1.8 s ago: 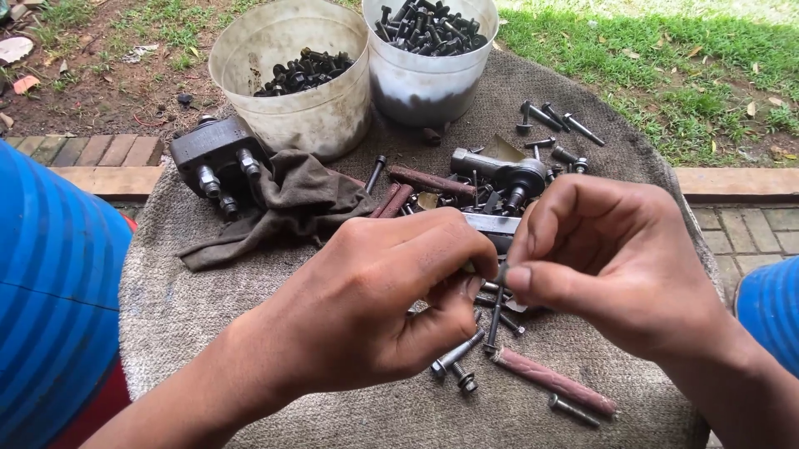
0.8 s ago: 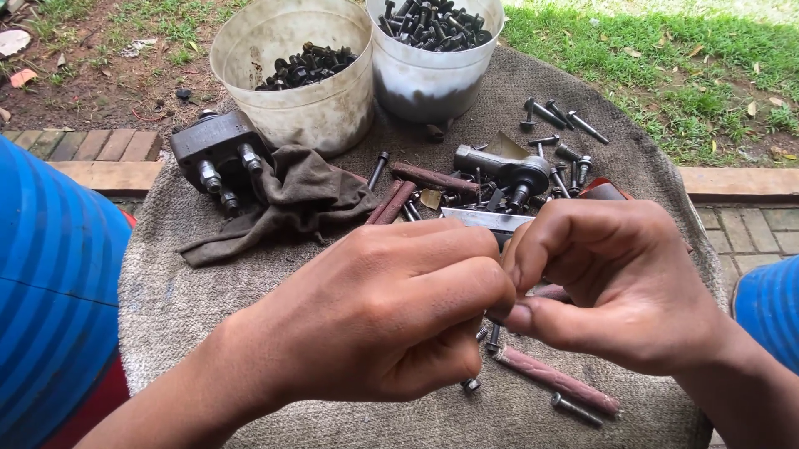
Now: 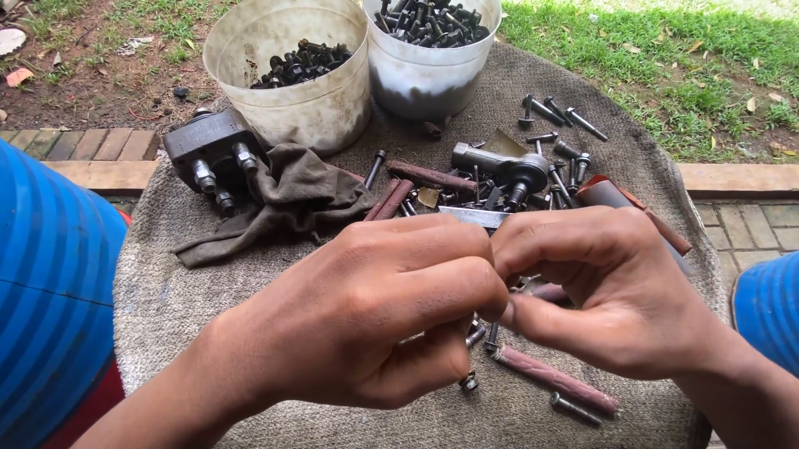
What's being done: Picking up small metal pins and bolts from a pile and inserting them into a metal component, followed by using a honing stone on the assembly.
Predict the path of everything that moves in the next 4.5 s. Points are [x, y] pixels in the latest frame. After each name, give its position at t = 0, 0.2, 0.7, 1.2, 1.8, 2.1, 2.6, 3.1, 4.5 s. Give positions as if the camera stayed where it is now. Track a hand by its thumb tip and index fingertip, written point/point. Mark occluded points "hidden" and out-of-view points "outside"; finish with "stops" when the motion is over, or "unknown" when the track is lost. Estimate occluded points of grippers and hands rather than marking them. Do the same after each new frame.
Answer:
left hand: [460, 306]/[488, 316] [464, 309]/[488, 319] [490, 294]/[488, 285] [473, 279]/[473, 283] [465, 287]/[461, 292] [470, 285]/[464, 288] [471, 281]/[472, 285] [473, 295]/[471, 298] [468, 294]/[483, 286]
right hand: [493, 306]/[491, 302] [483, 318]/[489, 308] [476, 303]/[490, 284] [497, 290]/[501, 280] [488, 286]/[524, 273] [491, 282]/[532, 268] [494, 278]/[544, 264] [495, 285]/[546, 270] [498, 287]/[558, 271]

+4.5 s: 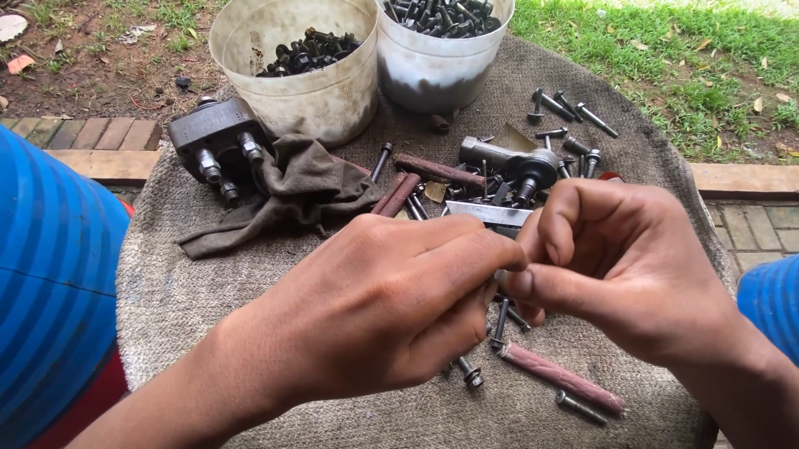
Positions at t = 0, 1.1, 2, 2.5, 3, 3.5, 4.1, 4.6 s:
small hex-head steel bolt: [499, 276] hidden [476, 265] [438, 248] [462, 249] [472, 250] [492, 251] [496, 254]
small dark sandpaper scrap: hidden hidden hidden hidden [490, 246] [499, 240] [520, 240] [526, 267]
left hand: [481, 290]/[497, 281] [464, 305]/[525, 280] [483, 274]/[500, 259] [449, 253]/[442, 254] [468, 263]/[469, 244] [460, 258]/[480, 251] [489, 262]/[491, 249] [497, 266]/[502, 253]
right hand: [510, 283]/[572, 267] [497, 291]/[538, 272] [479, 274]/[479, 260] [457, 290]/[472, 298] [490, 248]/[488, 243] [498, 256]/[501, 238] [526, 257]/[536, 242] [537, 283]/[535, 263]

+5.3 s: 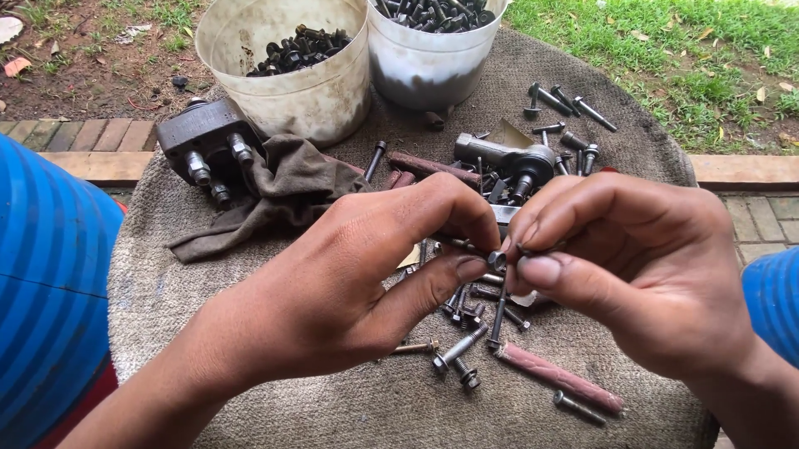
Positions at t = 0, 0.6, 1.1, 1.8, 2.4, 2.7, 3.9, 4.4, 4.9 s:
small hex-head steel bolt: [484, 256] [483, 249] [491, 240] [494, 241] [495, 256] [495, 259] [502, 246] stops
small dark sandpaper scrap: [526, 249] [508, 248] [502, 240] [506, 241] [516, 274] [513, 264] [510, 251] hidden hidden
left hand: [480, 268]/[484, 252] [480, 258]/[479, 245] [479, 254]/[476, 240] [483, 250]/[483, 242] [481, 262]/[486, 254] [484, 265]/[487, 256] [488, 250]/[488, 241] stops
right hand: [530, 270]/[535, 250] [501, 261]/[511, 249] [507, 243]/[514, 236] [511, 248]/[515, 239] [532, 264]/[529, 263] [523, 266]/[522, 259] [516, 252]/[523, 251] [518, 242]/[529, 241] [514, 259]/[523, 250]

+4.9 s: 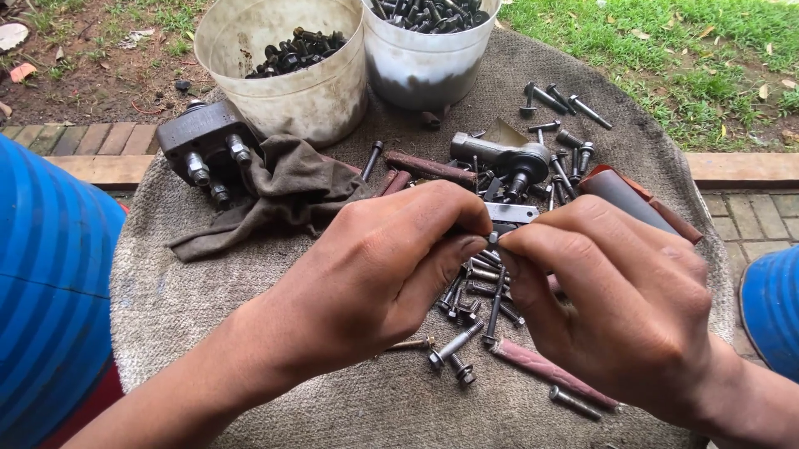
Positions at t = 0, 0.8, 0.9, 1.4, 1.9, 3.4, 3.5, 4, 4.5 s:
small hex-head steel bolt: [489, 237] [491, 249] [494, 251] [497, 235] [500, 234] [494, 275] [493, 277] [492, 280] hidden
small dark sandpaper scrap: hidden [516, 253] [516, 256] hidden hidden [505, 270] [502, 275] [504, 273] [518, 262]
left hand: [480, 248]/[479, 236] [481, 256]/[486, 245] [485, 256]/[488, 248] [481, 241]/[484, 233] [479, 238]/[483, 240] [482, 282]/[478, 283] [479, 281]/[477, 290] [484, 282]/[465, 296] [485, 293]/[476, 302]
right hand: [503, 254]/[513, 245] [535, 255]/[537, 252] [534, 249]/[537, 254] [519, 245]/[518, 240] [512, 253]/[521, 250] [508, 289]/[518, 276] [508, 295]/[515, 282] [507, 290]/[516, 282] [518, 272]/[536, 269]

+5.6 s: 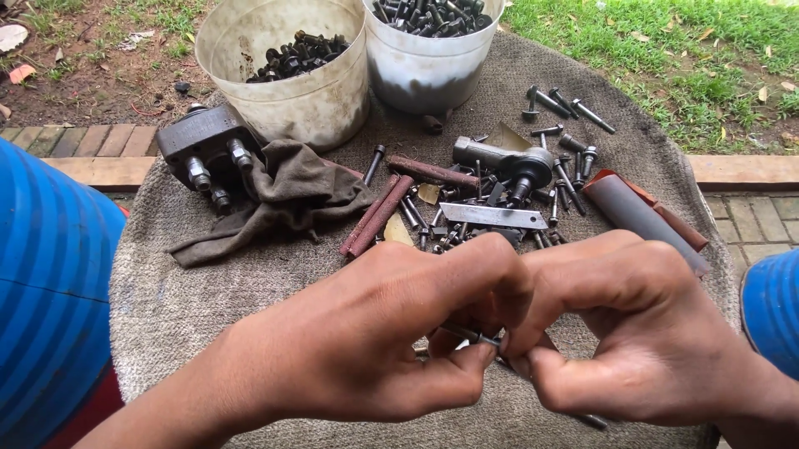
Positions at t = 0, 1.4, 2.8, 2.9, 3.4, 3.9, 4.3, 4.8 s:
small hex-head steel bolt: [474, 335] [481, 313] [386, 294] [387, 292] [395, 262] [396, 208] [393, 217] [367, 195]
left hand: [462, 358]/[501, 324] [481, 326]/[520, 283] [378, 315]/[378, 303] [368, 312]/[377, 300] [398, 275]/[443, 234] [397, 219]/[423, 194] [396, 226]/[429, 197] [390, 202]/[378, 192]
right hand: [519, 346]/[519, 367] [504, 327]/[522, 331] [468, 283]/[469, 273] [468, 287]/[467, 284] [458, 289]/[467, 274] [488, 225]/[488, 218] [485, 280]/[525, 286] [432, 250]/[423, 234]

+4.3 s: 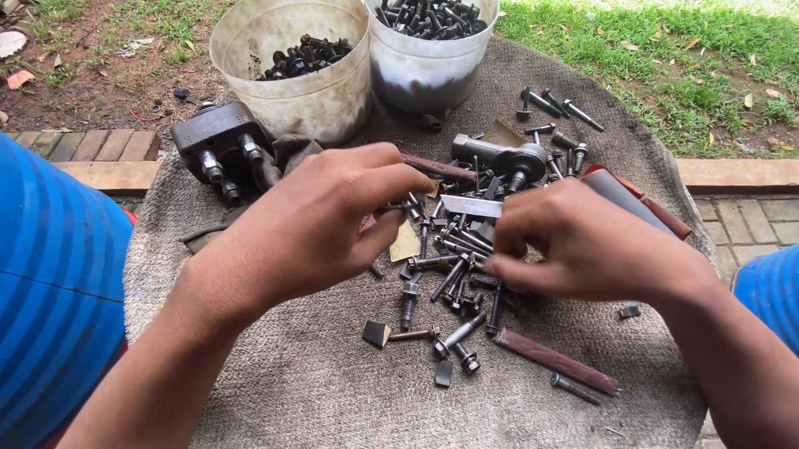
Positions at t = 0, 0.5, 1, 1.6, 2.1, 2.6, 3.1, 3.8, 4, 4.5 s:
small hex-head steel bolt: [396, 206] [372, 186] [366, 160] [435, 269] [439, 219] [447, 209] [454, 215] [464, 224] [459, 227] [475, 241]
reddish rolled abrasive stick: [557, 362] [557, 362] [557, 362] [495, 317] [527, 203] [522, 190] [492, 213] [517, 182] [553, 207] [612, 208]
left hand: [399, 214]/[430, 188] [394, 192]/[382, 182] [369, 174]/[385, 148] [436, 283]/[457, 275] [446, 235]/[469, 213] [455, 225]/[465, 216] [472, 252]/[477, 248] [457, 251]/[478, 229] [445, 245]/[465, 220] [472, 253]/[474, 231]
right hand: [482, 268]/[520, 273] [432, 240]/[424, 224] [445, 222]/[473, 230] [511, 324]/[530, 314] [495, 212]/[478, 213] [493, 210]/[480, 190] [509, 230]/[485, 208] [514, 208]/[494, 187] [462, 256]/[464, 216] [496, 256]/[496, 230]

